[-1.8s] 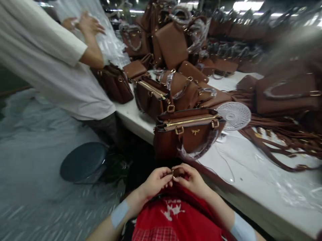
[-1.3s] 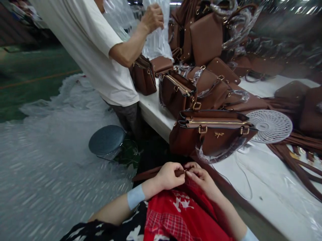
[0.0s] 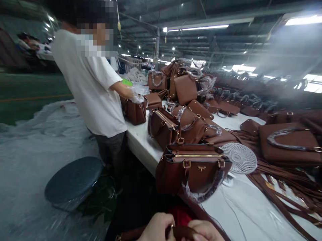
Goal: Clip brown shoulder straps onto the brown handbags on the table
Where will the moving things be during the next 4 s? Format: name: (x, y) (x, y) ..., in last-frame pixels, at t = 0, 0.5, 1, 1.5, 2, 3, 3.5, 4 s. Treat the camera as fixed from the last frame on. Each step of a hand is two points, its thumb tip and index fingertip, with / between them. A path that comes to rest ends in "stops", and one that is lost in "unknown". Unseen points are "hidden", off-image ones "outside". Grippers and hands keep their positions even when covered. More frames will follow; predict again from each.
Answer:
brown shoulder strap with gold clips: (180, 232) outside (191, 224) (194, 233) (189, 236) (187, 232) (175, 233) (187, 227)
left hand: (173, 235)/(172, 239) outside outside/(170, 237) outside outside (169, 222)/(171, 230) (173, 225)/(177, 229) (171, 236)/(173, 225)

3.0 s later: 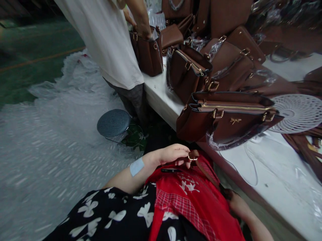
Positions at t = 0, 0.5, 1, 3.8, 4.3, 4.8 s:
brown shoulder strap with gold clips: (202, 166) (193, 165) (204, 163) hidden (229, 166) (210, 155)
left hand: (190, 158)/(191, 163) (192, 160)/(195, 163) (190, 166)/(191, 160) unknown
right hand: (227, 193)/(224, 190) (204, 170)/(204, 169) (222, 165)/(212, 161) unknown

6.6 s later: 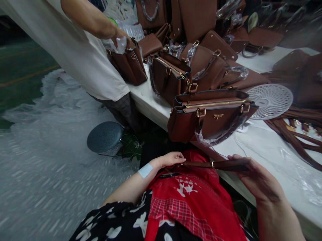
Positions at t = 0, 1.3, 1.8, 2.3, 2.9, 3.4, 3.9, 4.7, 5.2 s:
brown shoulder strap with gold clips: (209, 165) (175, 165) (186, 161) (176, 158) (195, 164) (195, 156) (202, 164) (196, 165) (202, 159)
left hand: (187, 162)/(184, 163) (145, 155)/(145, 152) (167, 163)/(167, 163) (145, 161)/(147, 159) (194, 174)/(192, 164) (196, 168)/(195, 163) (192, 160)/(191, 157) (183, 172)/(180, 167) (176, 163)/(178, 160)
right hand: (250, 160)/(236, 158) (201, 160)/(197, 160) (207, 162)/(206, 160) (202, 159)/(201, 157) (203, 158)/(199, 155) (198, 163)/(194, 151) (223, 180)/(221, 179) (207, 168)/(203, 164) (230, 163)/(227, 161)

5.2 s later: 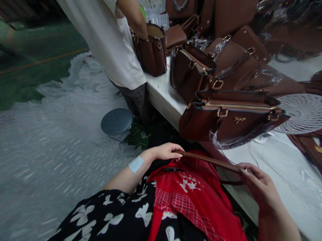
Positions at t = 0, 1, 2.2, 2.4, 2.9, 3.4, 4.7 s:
brown shoulder strap with gold clips: (211, 161) (305, 100) (264, 104) (256, 99) (255, 100) (263, 110) (267, 110)
left hand: (184, 158)/(185, 156) (214, 95)/(202, 104) (191, 99)/(190, 103) (185, 100)/(187, 100) (184, 101)/(187, 98) (182, 106)/(182, 111) (184, 109)/(187, 110)
right hand: (241, 171)/(237, 168) outside (195, 105)/(187, 100) (191, 104)/(186, 101) (185, 104)/(186, 106) (184, 103)/(184, 107) (187, 105)/(189, 110)

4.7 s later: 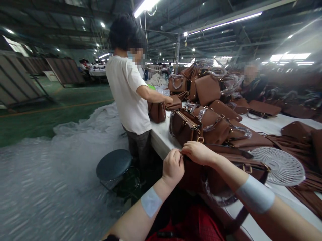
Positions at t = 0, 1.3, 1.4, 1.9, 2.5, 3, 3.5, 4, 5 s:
brown shoulder strap with gold clips: (239, 160) (260, 193) (263, 195) (260, 192) (273, 189) (271, 189) (268, 189) (275, 191) (268, 182)
brown handbag with gold dragonfly: (219, 177) (217, 175) (216, 175) (217, 176) (223, 176) (232, 174) (229, 174) (234, 175) (226, 174)
left hand: (180, 156)/(183, 157) (185, 153)/(187, 152) (185, 153)/(187, 153) (203, 150)/(204, 151) (261, 160)/(251, 155) (259, 151)/(252, 151) (255, 152)/(250, 153) (260, 151)/(258, 155) (223, 141)/(222, 145)
right hand: (183, 152)/(185, 157) (263, 172)/(255, 163) (265, 170)/(256, 161) (257, 165)/(251, 164) (276, 156)/(263, 148) (276, 154)/(262, 148) (270, 155)/(255, 148) (268, 157)/(254, 148) (261, 147)/(253, 149)

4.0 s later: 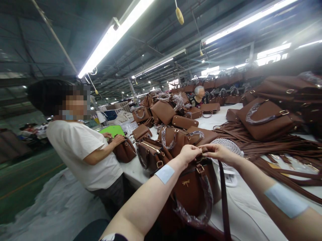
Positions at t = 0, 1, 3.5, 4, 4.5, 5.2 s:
brown shoulder strap with gold clips: (223, 182) (219, 176) hidden (222, 193) (221, 191) (204, 216)
brown handbag with gold dragonfly: (190, 187) (184, 191) hidden (184, 188) (187, 190) (187, 199)
left hand: (203, 151)/(203, 155) (171, 159)/(175, 162) unknown
right hand: (204, 156)/(198, 151) (200, 148)/(202, 150) (256, 196)/(255, 195) (266, 219)/(267, 223) (264, 155)/(269, 157) (167, 170)/(168, 172)

